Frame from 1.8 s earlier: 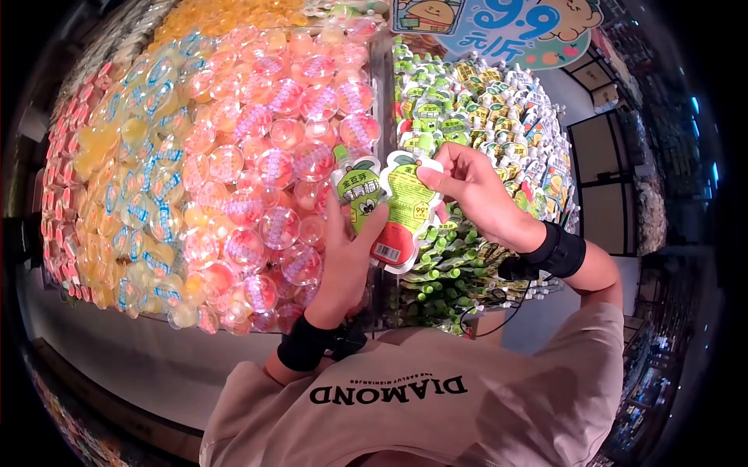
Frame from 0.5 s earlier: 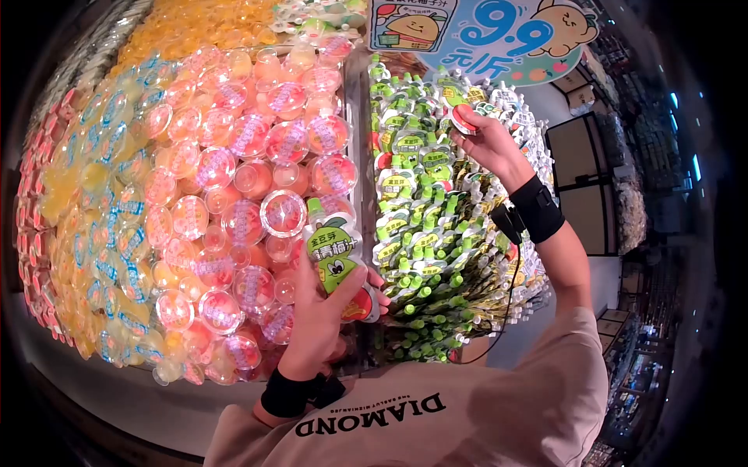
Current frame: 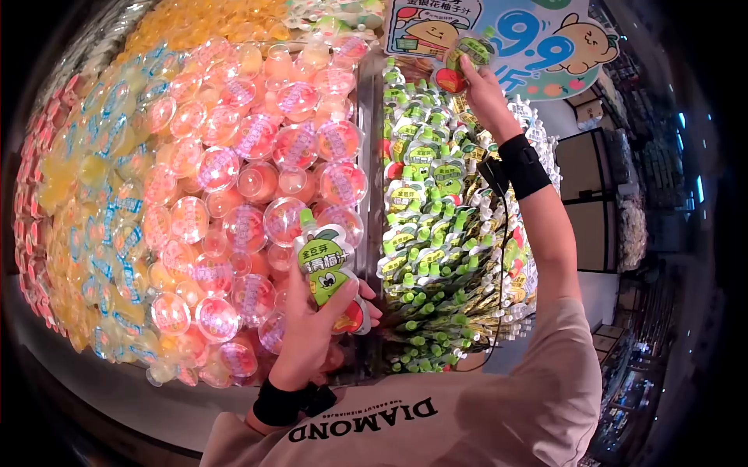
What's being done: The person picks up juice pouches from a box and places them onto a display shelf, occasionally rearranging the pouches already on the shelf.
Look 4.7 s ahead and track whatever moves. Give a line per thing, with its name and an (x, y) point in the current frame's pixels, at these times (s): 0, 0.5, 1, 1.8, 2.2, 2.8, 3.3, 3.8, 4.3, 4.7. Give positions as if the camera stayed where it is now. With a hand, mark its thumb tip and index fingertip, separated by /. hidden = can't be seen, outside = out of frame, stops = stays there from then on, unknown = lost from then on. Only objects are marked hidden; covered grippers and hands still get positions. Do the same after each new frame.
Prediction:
green juice pouch: (463, 64) (415, 67) (414, 75) (421, 80) hidden hidden hidden hidden hidden hidden
green juice pouch: (331, 276) (327, 266) (326, 262) (334, 265) (379, 268) (464, 65) (440, 81) (438, 88) (432, 85) hidden
left hand: (352, 281)/(333, 252) (347, 273)/(326, 243) (345, 269)/(323, 239) (342, 268)/(330, 236) (398, 281)/(363, 232) (366, 279)/(367, 259) (360, 268)/(368, 260) (365, 269)/(372, 265) (358, 272)/(366, 268) (371, 306)/(378, 307)
right hand: (462, 57)/(451, 60) (426, 66)/(429, 62) (421, 77)/(422, 81) (441, 82)/(444, 81) (404, 273)/(382, 256) (462, 68)/(462, 60) (438, 85)/(447, 88) (449, 111)/(450, 100) (448, 108)/(447, 100) (525, 85)/(516, 88)

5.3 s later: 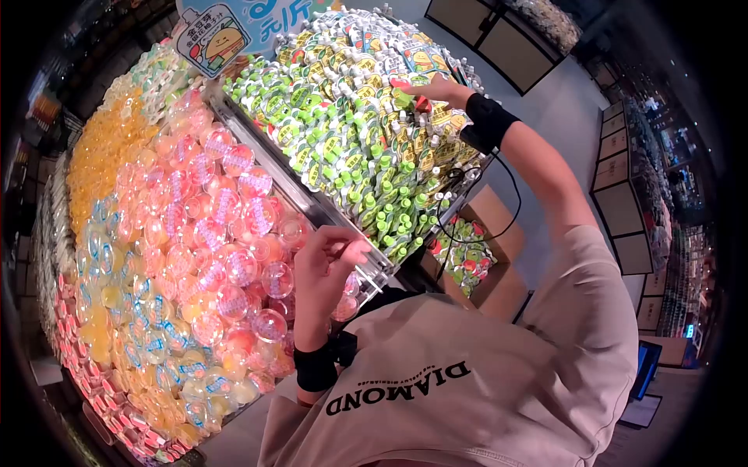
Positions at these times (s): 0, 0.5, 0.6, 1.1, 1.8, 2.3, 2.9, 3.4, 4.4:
green juice pouch: (407, 97) (405, 91) (405, 91) (413, 68) (403, 325) (373, 346) (355, 307) (373, 259) (244, 46)
green juice pouch: (421, 103) (413, 94) (412, 94) (419, 68) (356, 280) (347, 312) (294, 336) (305, 317) (303, 277)
left hand: (358, 245)/(356, 237) (328, 302)/(331, 296) (324, 300)/(325, 294) (320, 298)/(321, 288) (382, 331)/(380, 296) (365, 343)/(353, 329) (287, 342)/(303, 323) (289, 317)/(312, 298) (305, 253)/(296, 262)
right hand: (404, 87)/(431, 79) (392, 88)/(415, 84) (394, 85)/(413, 84) (402, 70)/(413, 74) (383, 316)/(365, 305) (381, 328)/(365, 320) (361, 309)/(338, 294) (382, 244)/(361, 237) (243, 48)/(245, 43)

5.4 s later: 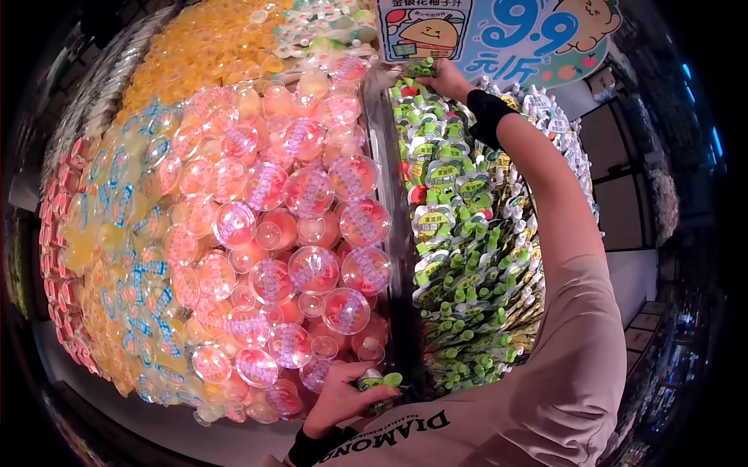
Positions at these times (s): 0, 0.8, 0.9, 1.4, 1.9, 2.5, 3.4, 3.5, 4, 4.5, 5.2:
green juice pouch: (418, 70) (427, 82) (428, 81) (434, 94) (429, 90) (433, 93) hidden hidden hidden hidden hidden
green juice pouch: (376, 389) (377, 385) (377, 385) (384, 383) (386, 384) (385, 382) (433, 372) (436, 370) (454, 60) (413, 79) (407, 84)
left hand: (395, 388)/(385, 382) (395, 381)/(388, 380) (395, 380)/(387, 381) (402, 378)/(394, 380) (398, 377)/(391, 373) (393, 369)/(392, 366) (415, 361)/(421, 347) (415, 357)/(418, 341) (388, 366)/(400, 363) (371, 337)/(382, 334) (366, 339)/(375, 336)
right hand: (417, 78)/(422, 74) (439, 94)/(441, 89) (436, 91)/(436, 86) (447, 107)/(445, 97) (442, 99)/(439, 91) (450, 110)/(446, 102) (436, 410)/(440, 377) (437, 393)/(438, 361) (447, 64)/(444, 55) (408, 81)/(405, 72) (404, 88)/(412, 78)

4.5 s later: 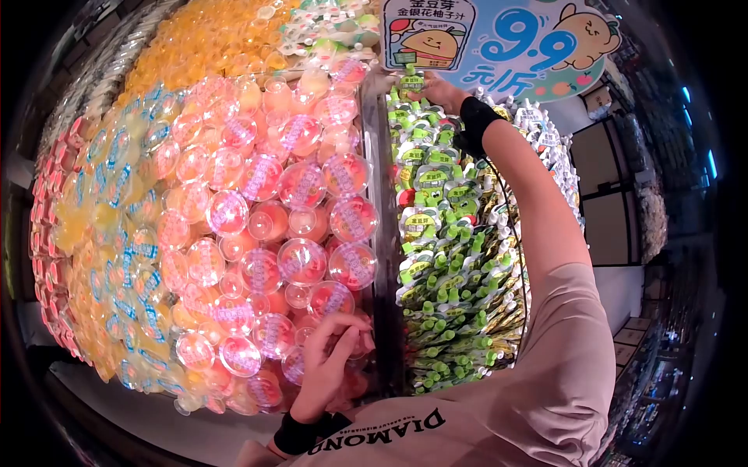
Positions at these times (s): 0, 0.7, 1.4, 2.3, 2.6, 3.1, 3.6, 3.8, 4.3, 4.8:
left hand: (356, 328)/(366, 326) (350, 331)/(359, 328) (345, 337)/(355, 333) outside outside outside outside outside (415, 462)/(419, 461) (411, 448)/(420, 446)
right hand: (406, 87)/(403, 78) (401, 93)/(409, 85) (421, 94)/(420, 92) unknown

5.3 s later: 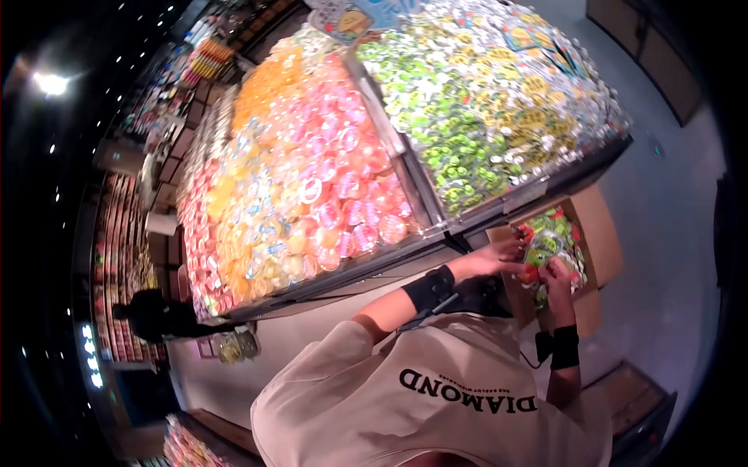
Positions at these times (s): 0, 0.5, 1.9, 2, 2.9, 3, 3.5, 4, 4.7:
green juice pouch: (539, 256) (475, 248) (480, 253) (475, 254) (457, 295) (458, 304) (408, 301) (405, 299) (399, 298)
green juice pouch: hidden hidden (483, 260) (478, 261) (453, 311) (454, 317) (407, 310) (404, 307) (398, 305)
green juice pouch: hidden hidden hidden (556, 251) (485, 344) (455, 332) (408, 318) (406, 315) (400, 313)
left hand: (523, 268)/(527, 243) (485, 252)/(485, 260) (494, 273)/(505, 262) (489, 270)/(500, 261) (454, 310)/(480, 302) (449, 320)/(480, 318) (401, 324)/(424, 320) (401, 324)/(423, 316) (399, 323)/(416, 314)
right hand: (538, 266)/(543, 266) (558, 240)/(571, 228) (559, 236)/(566, 238) (549, 240)/(555, 238) (516, 335)/(517, 331) (476, 332)/(481, 325) (522, 358)/(538, 357) (466, 396)/(462, 395) (477, 407)/(473, 407)

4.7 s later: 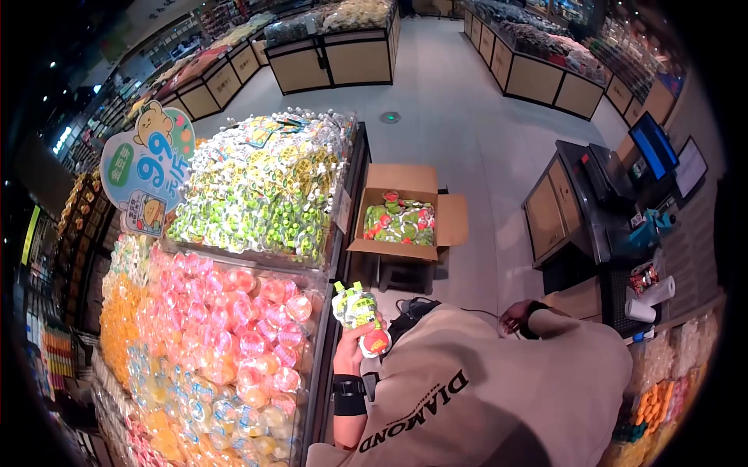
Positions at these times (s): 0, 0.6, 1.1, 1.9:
green juice pouch: (351, 313) (350, 308) (290, 297) (203, 243)
green juice pouch: (356, 318) (359, 313) (300, 299) (209, 240)
green juice pouch: (365, 320) (368, 316) (310, 297) (201, 211)
left hand: (372, 323)/(373, 308) (373, 319)/(374, 302) (315, 300)/(314, 284) (207, 225)/(206, 226)
right hand: (500, 319)/(499, 324) (545, 115)/(554, 127) (405, 123)/(414, 124) (192, 212)/(198, 197)

